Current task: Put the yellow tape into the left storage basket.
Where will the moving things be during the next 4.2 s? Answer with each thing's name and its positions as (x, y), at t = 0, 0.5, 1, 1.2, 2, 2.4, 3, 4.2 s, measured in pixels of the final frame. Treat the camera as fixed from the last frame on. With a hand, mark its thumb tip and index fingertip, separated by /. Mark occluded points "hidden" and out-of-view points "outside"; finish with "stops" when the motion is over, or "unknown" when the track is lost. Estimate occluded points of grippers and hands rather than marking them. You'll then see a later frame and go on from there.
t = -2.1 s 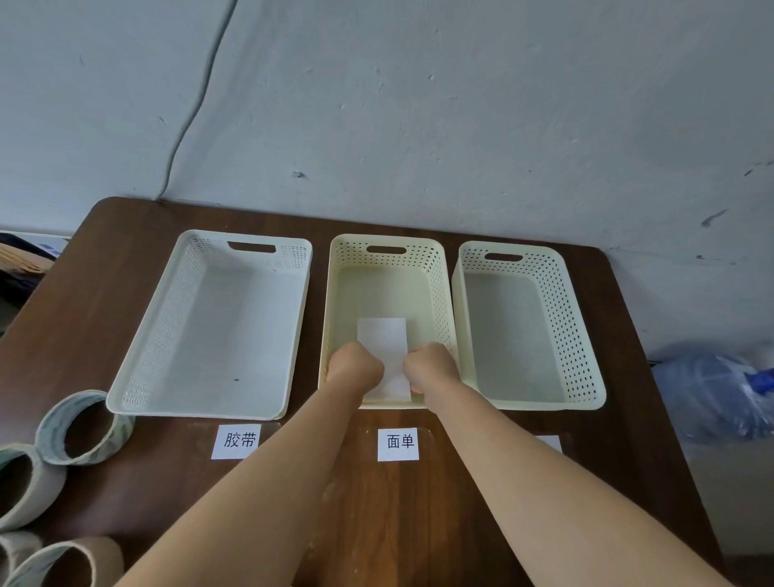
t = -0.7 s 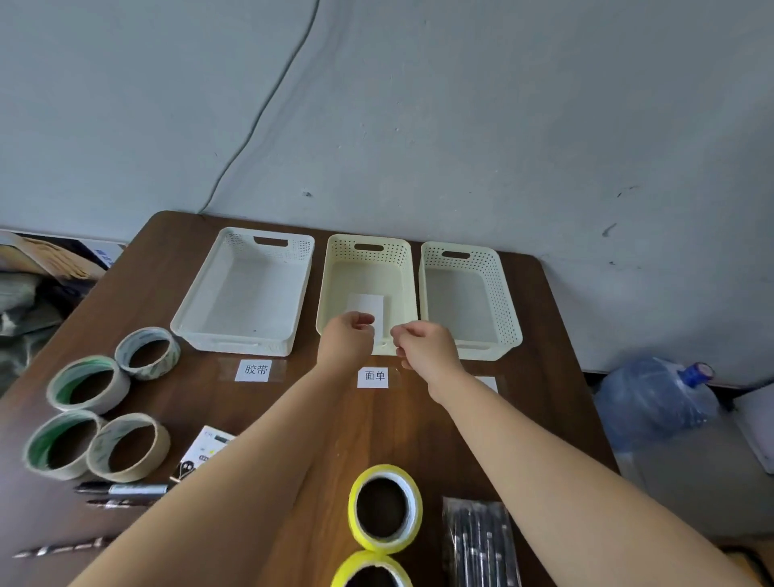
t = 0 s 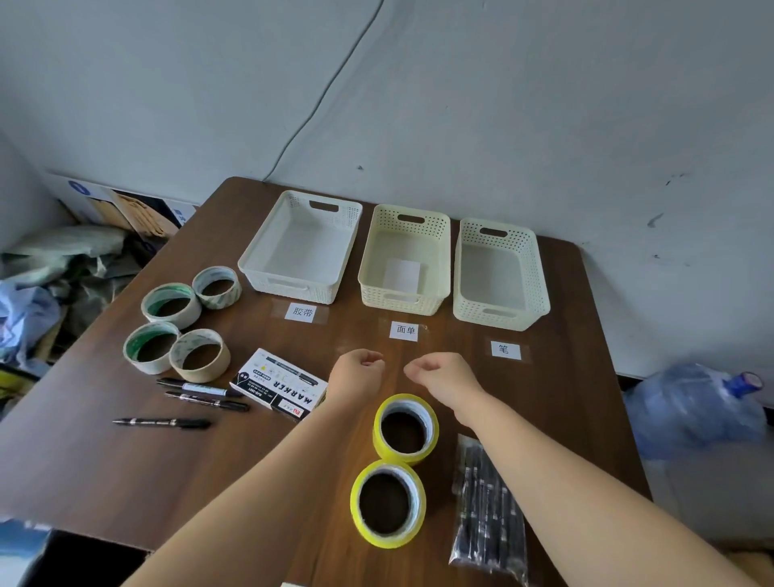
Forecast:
yellow tape roll: (388, 503) (388, 503) (388, 503) (381, 499) (365, 474) (362, 472) (357, 473) (298, 361)
yellow tape roll: (405, 428) (405, 428) (405, 428) (405, 429) (410, 423) (409, 421) (408, 424) (360, 316)
left hand: (377, 358)/(382, 356) (371, 408)/(374, 407) (373, 445)/(356, 468) (369, 449)/(352, 474) (348, 433)/(332, 466) (347, 429)/(339, 457) (354, 426)/(333, 452) (293, 319)/(270, 325)
right hand: (407, 366)/(407, 364) (396, 384)/(399, 377) (397, 394)/(398, 390) (399, 389)/(399, 390) (395, 384)/(412, 387) (391, 384)/(404, 388) (388, 387)/(396, 385) (349, 284)/(356, 268)

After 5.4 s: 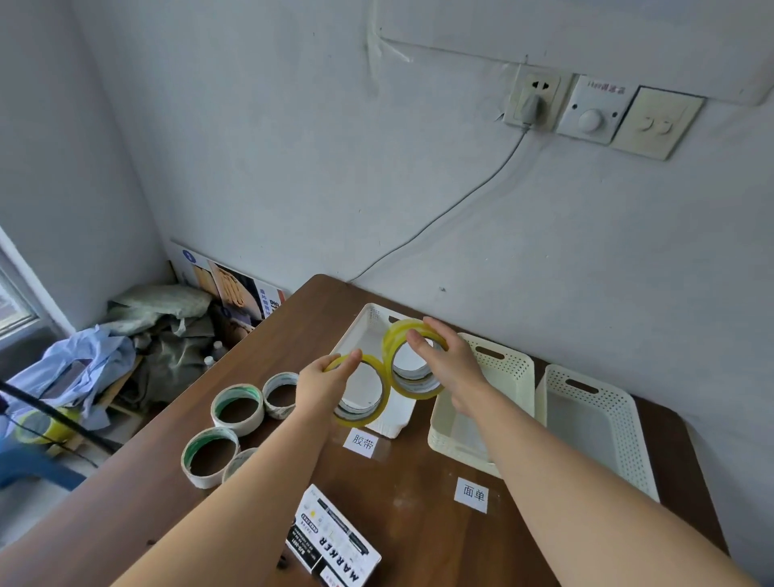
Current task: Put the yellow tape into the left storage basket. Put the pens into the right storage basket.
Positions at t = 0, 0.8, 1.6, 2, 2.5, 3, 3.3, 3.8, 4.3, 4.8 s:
yellow tape roll: (358, 389) (362, 366) (361, 386) (367, 386) (371, 389) stops
yellow tape roll: (416, 359) (402, 339) (396, 359) (392, 359) (387, 355) (392, 358) stops
left hand: (362, 347)/(345, 356) (368, 332)/(358, 353) (361, 349)/(351, 367) (357, 362)/(357, 367) (366, 358)/(361, 370) (373, 324)/(378, 334) (382, 316)/(387, 322) (418, 313)/(425, 318) (519, 397)/(528, 408) (595, 556)/(607, 573)
right hand: (407, 329)/(422, 312) (389, 317)/(399, 315) (379, 340)/(386, 347) (383, 334)/(402, 346) (401, 336)/(401, 342) (410, 322)/(406, 325) (419, 315)/(412, 319) (470, 320)/(461, 322) (620, 424)/(599, 422) outside

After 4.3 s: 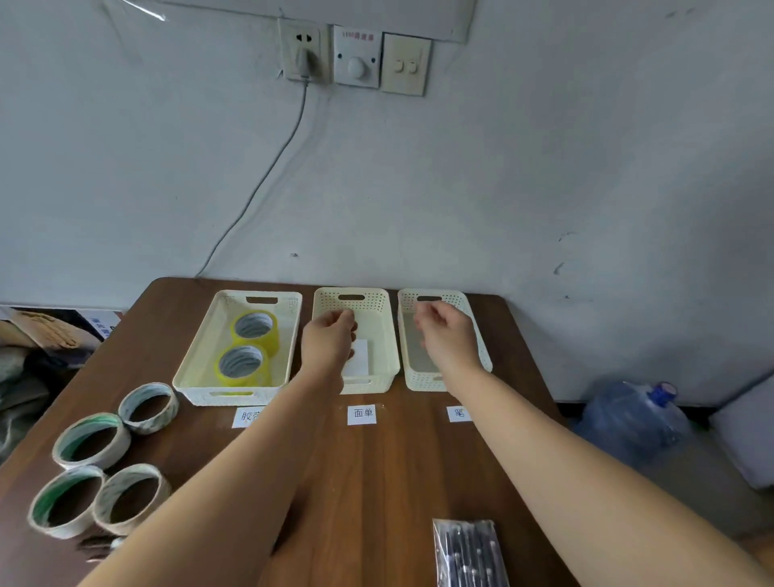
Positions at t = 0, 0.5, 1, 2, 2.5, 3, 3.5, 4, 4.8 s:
clear bag of pens: (469, 556) (469, 556) (469, 556) (473, 560) (469, 458) (456, 362) (451, 323) (441, 335) (443, 344)
left hand: (348, 311)/(356, 316) (430, 402)/(438, 408) (458, 500)/(462, 503) (449, 545)/(448, 519) (449, 473)/(438, 422) (430, 362)/(431, 345) (439, 324)/(435, 309) (436, 324)/(437, 335) (429, 323)/(425, 324)
right hand: (422, 303)/(413, 308) (505, 402)/(495, 398) (513, 503)/(509, 494) (495, 555)/(487, 543) (490, 451)/(490, 434) (477, 378)/(483, 358) (468, 338)/(466, 326) (463, 343)/(457, 337) (451, 334)/(447, 332)

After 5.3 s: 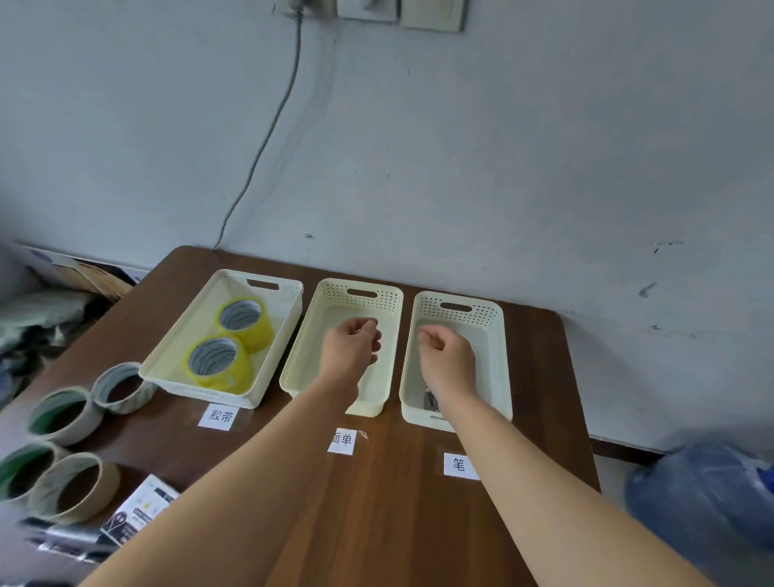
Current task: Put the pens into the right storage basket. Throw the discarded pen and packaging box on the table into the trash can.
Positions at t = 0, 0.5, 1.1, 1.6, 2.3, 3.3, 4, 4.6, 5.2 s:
pair of marker pens: (66, 541) (66, 541) (66, 541) (66, 541) (41, 556) outside hidden hidden hidden
marker packaging box: (140, 510) (140, 510) (140, 510) (140, 510) (140, 510) (140, 510) (140, 510) (140, 510) (136, 545)
left hand: (369, 323)/(379, 323) (184, 352)/(198, 350) outside outside outside/(11, 571) outside outside outside (32, 536)/(61, 517)
right hand: (426, 331)/(418, 325) (273, 336)/(266, 336) outside/(9, 442) outside (48, 572)/(62, 533) outside outside outside (95, 512)/(114, 496)

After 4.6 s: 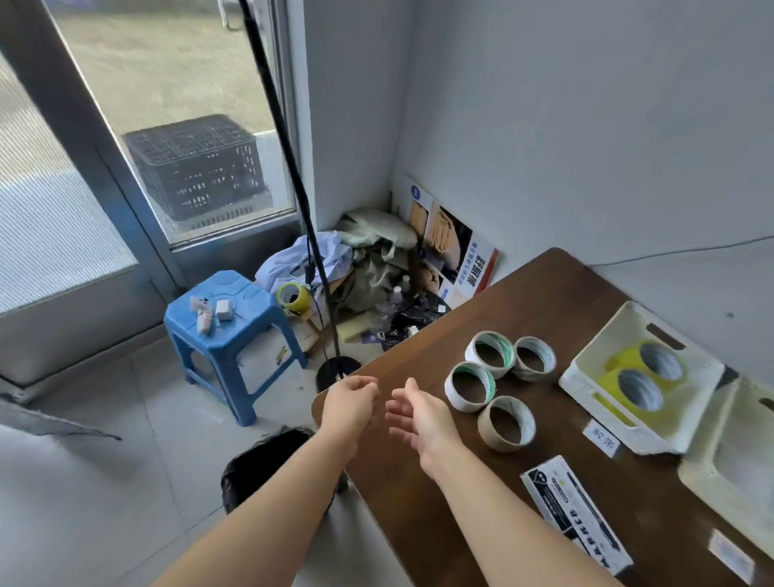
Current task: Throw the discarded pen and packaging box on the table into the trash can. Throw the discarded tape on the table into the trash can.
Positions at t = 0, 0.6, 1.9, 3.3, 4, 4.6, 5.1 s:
marker packaging box: (576, 514) (556, 513) (394, 450) (283, 487) stops
green-lined tape core: (469, 386) (469, 386) (469, 386) (469, 386) (472, 385) (407, 387) (249, 415)
beige tape core: (507, 424) (507, 424) (507, 424) (507, 424) (506, 419) (449, 388) (281, 392)
left hand: (370, 389)/(380, 384) (531, 459)/(538, 455) (355, 444)/(355, 444) (293, 391)/(296, 386) (451, 404)/(475, 384) (398, 380)/(403, 386) (236, 408)/(243, 410)
right hand: (410, 382)/(391, 395) (567, 472)/(570, 465) (439, 464)/(444, 440) (334, 404)/(329, 403) (489, 414)/(498, 413) (455, 391)/(448, 391) (293, 385)/(291, 385)

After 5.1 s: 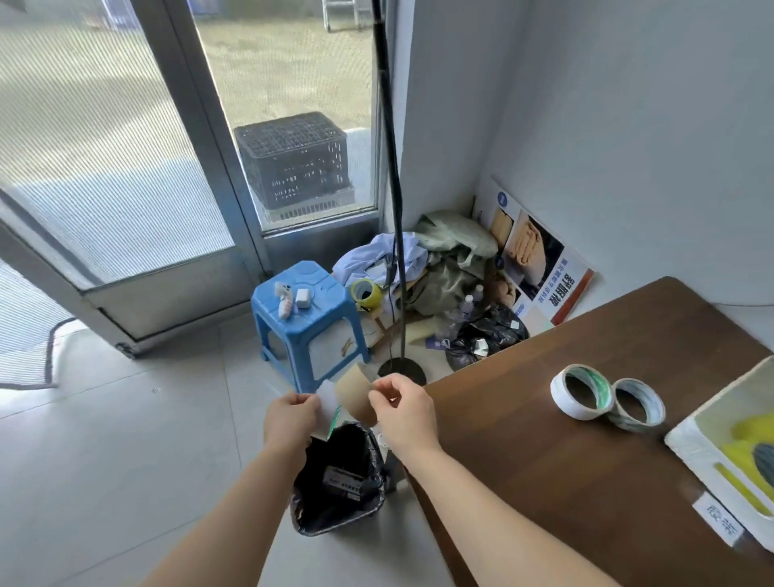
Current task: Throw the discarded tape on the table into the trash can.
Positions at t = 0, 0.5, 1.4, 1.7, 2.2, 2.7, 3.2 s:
white printed tape core: (635, 404) (635, 404) (635, 404) (635, 404) (633, 414) (515, 381) (361, 390)
green-lined tape core: (582, 392) (582, 392) (582, 392) (582, 391) (559, 402) (474, 365) (321, 402)
green-lined tape core: (324, 410) (296, 451) hidden hidden hidden hidden hidden
beige tape core: (357, 393) (340, 458) stops
left hand: (315, 401)/(321, 405) (289, 420)/(290, 405) (525, 366)/(532, 365) (576, 394)/(581, 385) (566, 419)/(568, 415) (474, 356)/(476, 363) (309, 386)/(315, 396)
right hand: (373, 391)/(370, 390) (356, 429)/(350, 416) (576, 389)/(572, 387) (622, 410)/(623, 403) (620, 427)/(619, 416) (529, 383)/(526, 384) (375, 381)/(374, 385)

